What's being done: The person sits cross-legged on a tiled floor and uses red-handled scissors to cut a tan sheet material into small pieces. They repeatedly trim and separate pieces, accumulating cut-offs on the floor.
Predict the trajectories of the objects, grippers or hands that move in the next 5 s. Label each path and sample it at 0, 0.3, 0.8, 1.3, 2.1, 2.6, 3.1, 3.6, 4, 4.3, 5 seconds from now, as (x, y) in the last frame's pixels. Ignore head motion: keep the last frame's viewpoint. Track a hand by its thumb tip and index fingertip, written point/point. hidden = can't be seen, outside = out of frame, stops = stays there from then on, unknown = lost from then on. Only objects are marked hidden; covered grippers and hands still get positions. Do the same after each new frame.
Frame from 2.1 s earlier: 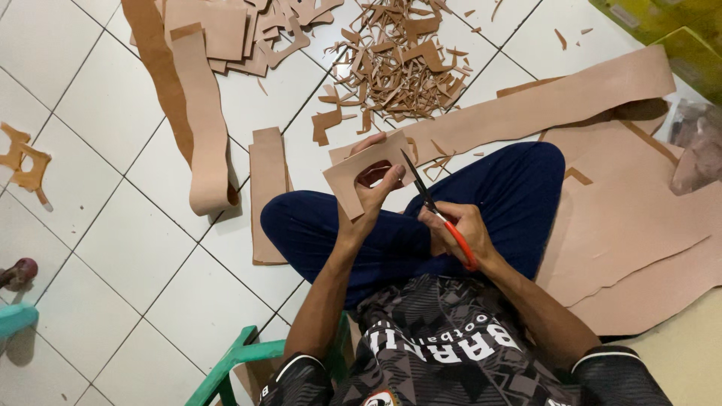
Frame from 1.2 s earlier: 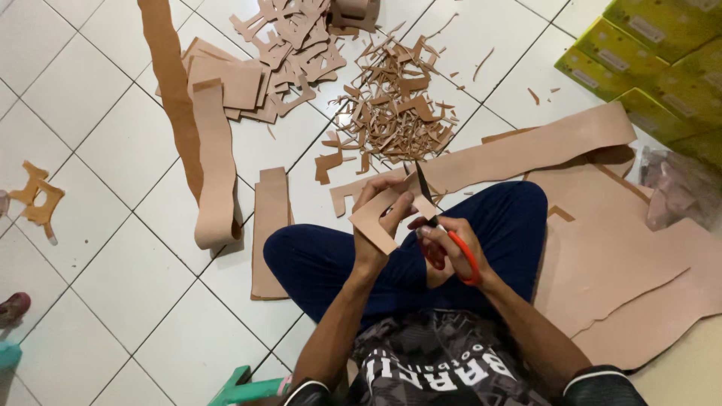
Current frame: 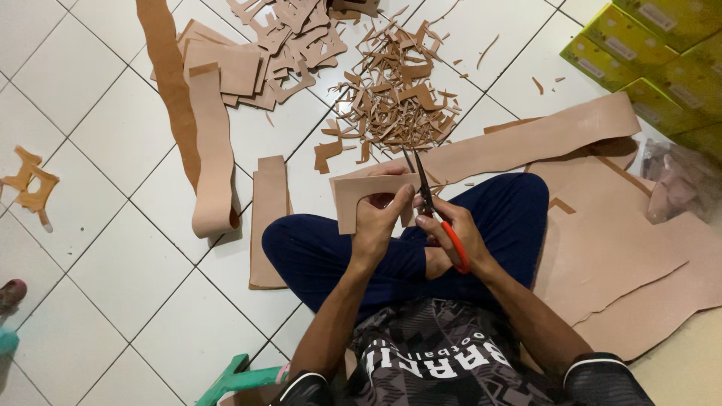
red-handled scissors: (432, 212) (433, 214) (432, 219) (431, 226) (431, 226) (438, 228) (438, 227) (439, 229) (440, 229) (440, 228) (425, 227)
tan H-shaped cut piece: (375, 185) (374, 175) (385, 145) (397, 161) (401, 169) (410, 184) (424, 215) (430, 218) (428, 227) (417, 226) (381, 218)
left hand: (410, 189)/(401, 169) (406, 191)/(391, 164) (402, 189)/(381, 152) (399, 190)/(395, 168) (402, 184)/(394, 163) (416, 196)/(405, 171) (411, 199)/(403, 179) (414, 203)/(408, 184) (419, 209)/(412, 186) (415, 207)/(394, 163) (401, 201)/(388, 179)
right hand: (419, 218)/(412, 207) (422, 220)/(413, 217) (423, 228)/(419, 231) (419, 233)/(420, 242) (423, 234)/(417, 240) (423, 227)/(425, 243) (421, 232)/(412, 225) (421, 229)/(414, 239) (428, 227)/(418, 228) (429, 231)/(422, 236) (414, 231)/(412, 239)

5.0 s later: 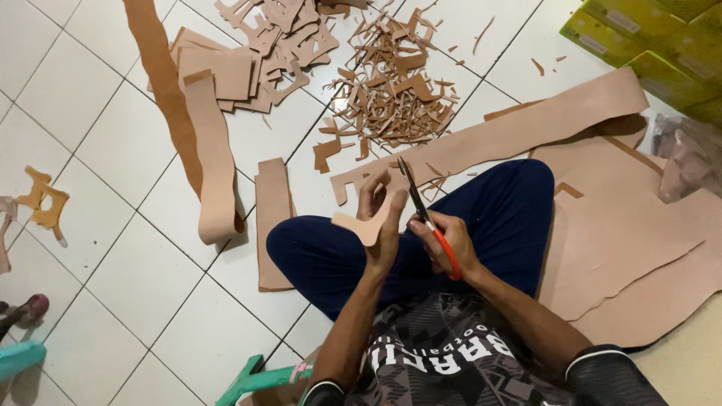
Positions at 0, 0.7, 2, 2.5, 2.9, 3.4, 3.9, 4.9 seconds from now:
red-handled scissors: (426, 220) (427, 220) (438, 217) (434, 224) (447, 229) (446, 231) (437, 236) (418, 221)
tan H-shaped cut piece: (381, 214) (373, 203) (390, 209) (231, 113) hidden hidden hidden hidden
long tan leather strip: (502, 135) (502, 135) (502, 135) (502, 135) (490, 135) (507, 133) (489, 137) (478, 149)
left hand: (401, 195)/(386, 174) (395, 195)/(386, 174) (408, 194)/(407, 181) (253, 97)/(237, 74) (368, 173)/(359, 181) (407, 159)/(403, 159) (370, 162)/(363, 154) (360, 187)/(362, 188)
right hand: (415, 225)/(414, 233) (416, 222)/(410, 229) (430, 218)/(425, 238) (425, 228)/(419, 240) (431, 234)/(438, 221) (429, 243)/(463, 214) (432, 235)/(423, 244) (411, 221)/(409, 238)

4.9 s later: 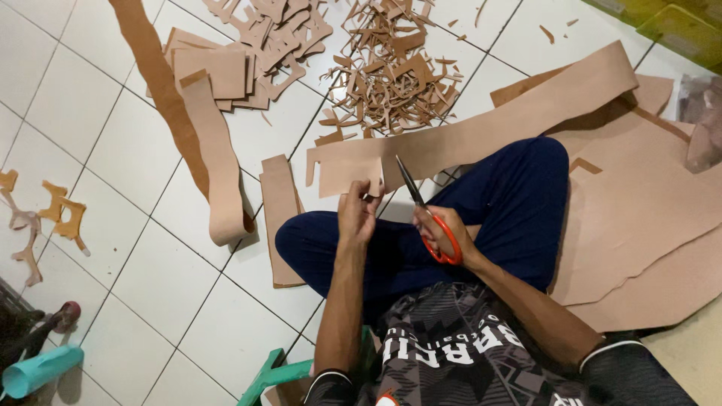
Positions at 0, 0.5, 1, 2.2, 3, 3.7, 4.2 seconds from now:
red-handled scissors: (425, 210) (408, 213) (423, 218) (431, 216) (434, 217) (431, 226) (428, 224)
long tan leather strip: (483, 133) (470, 134) (473, 131) (498, 120) (491, 125) (484, 127) (480, 128)
left hand: (364, 178)/(366, 178) (366, 199)/(363, 189) (377, 199)/(371, 179) (393, 179)/(389, 155) (399, 189)/(400, 175) (394, 188)/(386, 168) (393, 191)/(384, 170)
right hand: (418, 210)/(418, 228) (409, 212)/(397, 226) (416, 221)/(424, 238) (422, 222)/(429, 236) (427, 219)/(420, 232) (423, 227)/(420, 240) (417, 229)/(412, 231)

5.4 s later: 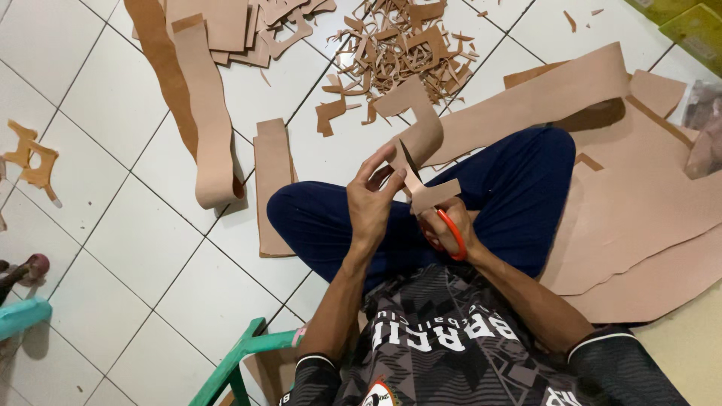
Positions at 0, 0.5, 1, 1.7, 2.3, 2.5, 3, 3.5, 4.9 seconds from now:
red-handled scissors: (432, 208) (423, 206) (417, 206) (411, 206) (390, 205) (389, 197) (410, 190) (442, 166) (434, 192)
long tan leather strip: (502, 115) (502, 114) (492, 113) (487, 113) (483, 115) (482, 115) (473, 118) stops
tan H-shaped cut piece: hidden hidden hidden hidden (355, 179) (344, 195) (346, 206) (373, 173) (373, 174)
left hand: (404, 170)/(392, 145) (392, 174)/(391, 151) (388, 178)/(383, 159) (392, 182)/(383, 164) (348, 173)/(347, 151) (333, 184)/(343, 164) (343, 189)/(358, 175) (408, 162)/(403, 151) (403, 166)/(399, 151)
right hand: (426, 210)/(417, 217) (411, 210)/(403, 212) (412, 207)/(404, 217) (404, 208)/(401, 225) (383, 210)/(383, 225) (386, 209)/(382, 221) (397, 195)/(406, 210) (416, 170)/(422, 161) (421, 196)/(406, 193)

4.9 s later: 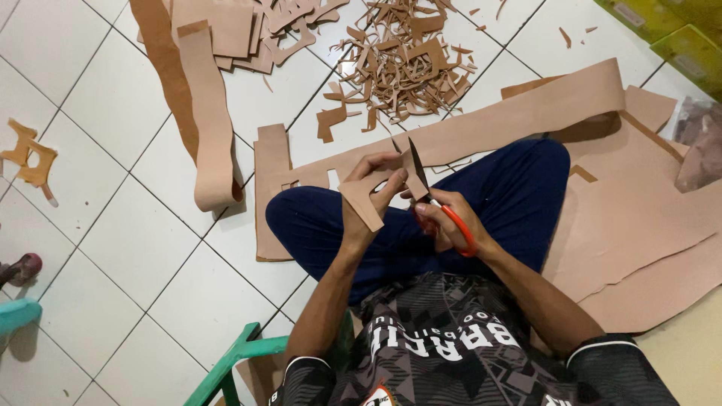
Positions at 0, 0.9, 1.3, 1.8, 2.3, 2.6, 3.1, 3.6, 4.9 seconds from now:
tan H-shaped cut piece: (373, 182) (362, 165) (365, 163) (365, 163) (372, 127) (384, 123) (393, 138) (394, 147) (420, 187)
left hand: (403, 174)/(399, 160) (387, 160)/(383, 147) (398, 161)/(390, 146) (405, 165)/(398, 146) (397, 165)/(380, 137) (393, 167)/(382, 130) (397, 169)/(392, 150) (396, 158)/(386, 135) (404, 171)/(396, 156)
right hand: (420, 204)/(405, 200) (423, 195)/(413, 198) (415, 194)/(408, 184) (416, 188)/(406, 185) (420, 195)/(412, 202) (417, 203)/(421, 215) (418, 202)/(410, 210) (417, 207)/(409, 207) (414, 201)/(405, 207)

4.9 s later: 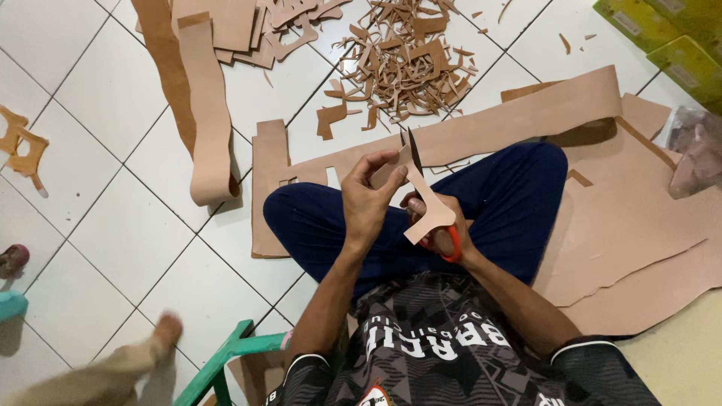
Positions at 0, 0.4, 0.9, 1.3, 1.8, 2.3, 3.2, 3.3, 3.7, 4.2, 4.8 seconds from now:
red-handled scissors: (429, 203) (439, 201) (453, 215) (445, 221) (445, 211) (446, 220) (451, 213) (449, 212) (461, 211) (463, 219) (445, 212)
tan H-shaped cut piece: (421, 187) (427, 201) (410, 201) (403, 204) (403, 197) (391, 185) (406, 196) (407, 194) (345, 225) hidden hidden
left hand: (405, 171)/(397, 155) (415, 178)/(403, 150) (407, 187)/(404, 154) (424, 187)/(422, 172) (424, 188)/(403, 157) (412, 180)/(410, 166) (426, 184)/(426, 173) (428, 184)/(425, 173) (382, 195)/(374, 180) (327, 119)/(296, 112) (338, 143)/(330, 135)
right hand: (414, 201)/(404, 206) (428, 198)/(414, 196) (440, 217)/(438, 227) (432, 220)/(430, 227) (436, 209)/(424, 211) (433, 222)/(439, 238) (442, 213)/(435, 228) (441, 212)/(434, 230) (449, 211)/(439, 218) (446, 219)/(458, 218) (431, 222)/(442, 208)

